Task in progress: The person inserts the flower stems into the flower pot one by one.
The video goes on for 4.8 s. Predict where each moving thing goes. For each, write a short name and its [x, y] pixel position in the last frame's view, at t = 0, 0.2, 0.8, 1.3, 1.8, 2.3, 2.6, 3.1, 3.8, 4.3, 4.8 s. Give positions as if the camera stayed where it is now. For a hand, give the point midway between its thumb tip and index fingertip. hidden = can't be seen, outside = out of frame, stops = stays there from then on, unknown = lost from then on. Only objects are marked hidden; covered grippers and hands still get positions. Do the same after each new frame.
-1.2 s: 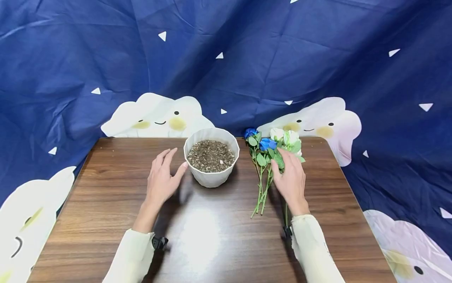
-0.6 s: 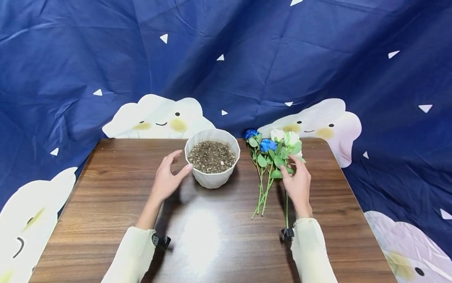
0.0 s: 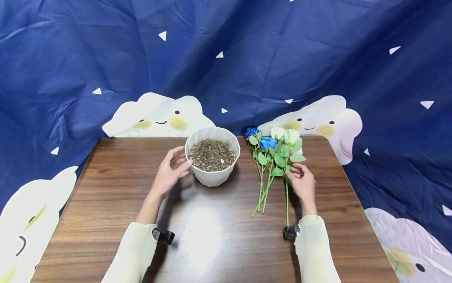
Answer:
green-white rose: [287, 158] [287, 159] [286, 158] [293, 155] [298, 145] [299, 140] [298, 139] [297, 131] [294, 123] [290, 114] [279, 108]
right hand: [295, 168] [293, 172] [291, 176] [294, 170] [296, 161] [297, 156] [296, 152] [296, 144] [292, 133] [287, 125] [274, 121]

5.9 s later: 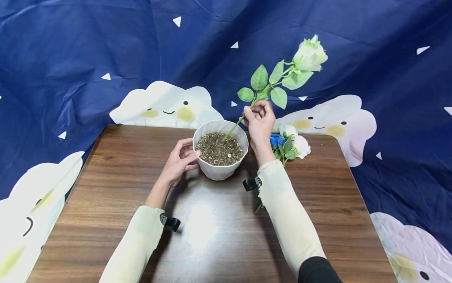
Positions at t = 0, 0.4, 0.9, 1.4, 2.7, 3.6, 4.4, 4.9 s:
green-white rose: [267, 89] [251, 84] [234, 87] [226, 91] [225, 97] [216, 96] stops
right hand: [254, 107] [242, 105] [233, 109] [228, 114] [228, 121] [253, 122] [281, 134] [293, 147]

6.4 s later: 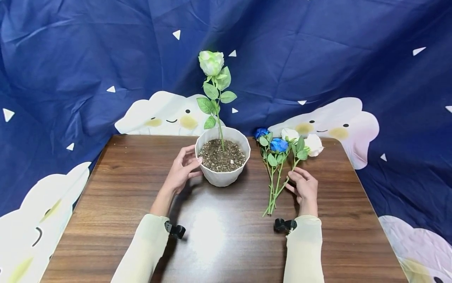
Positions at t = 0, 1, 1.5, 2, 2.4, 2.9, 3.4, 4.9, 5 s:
pale pink rose: [295, 164] [303, 146] [298, 134] [297, 125] [296, 117] [284, 106] [267, 100] [228, 110] [229, 111]
right hand: [295, 170] [304, 148] [299, 138] [296, 129] [291, 122] [277, 116] [262, 115] [230, 125] [231, 125]

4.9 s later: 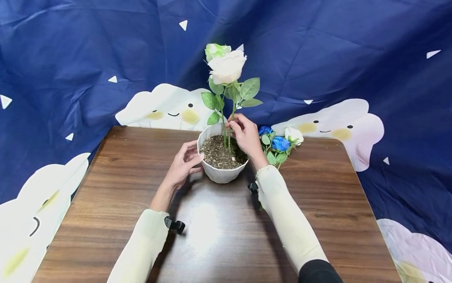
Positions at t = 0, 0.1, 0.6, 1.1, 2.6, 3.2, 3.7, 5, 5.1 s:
pale pink rose: [234, 107] [235, 108] [234, 107] [203, 111] stops
white rose: [290, 145] [290, 145] [290, 145] [290, 145] [284, 158] [290, 157] [296, 153] [300, 137] [300, 137]
right hand: [234, 121] [235, 122] [234, 121] [261, 122] [284, 165] [288, 164] [293, 158] [297, 141] [297, 140]

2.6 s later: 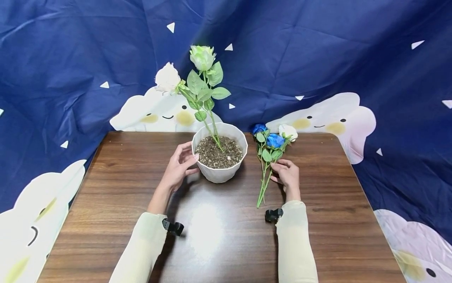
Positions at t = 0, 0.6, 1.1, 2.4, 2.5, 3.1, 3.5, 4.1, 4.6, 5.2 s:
white rose: [278, 154] [284, 153] [289, 148] [292, 132] [291, 132] [287, 126] [287, 119] [277, 108] [264, 96] [243, 94]
right hand: [279, 162] [284, 160] [288, 155] [291, 137] [290, 136] [284, 129] [284, 123] [270, 116] [259, 108] [244, 108]

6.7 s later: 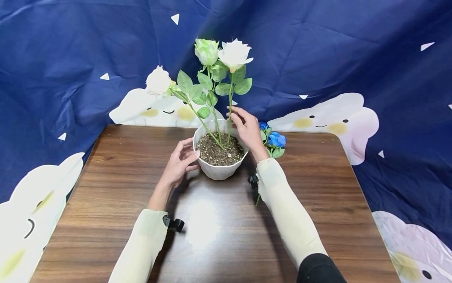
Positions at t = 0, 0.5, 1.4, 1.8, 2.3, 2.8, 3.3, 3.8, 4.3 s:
dark blue rose: [264, 137] [264, 137] [264, 137] [264, 137] [264, 137] [265, 142] [267, 141] [282, 133] [290, 126]
right hand: [236, 110] [254, 115] [277, 137] [275, 151] [267, 161] [267, 163] [268, 156] [273, 146] [280, 135]

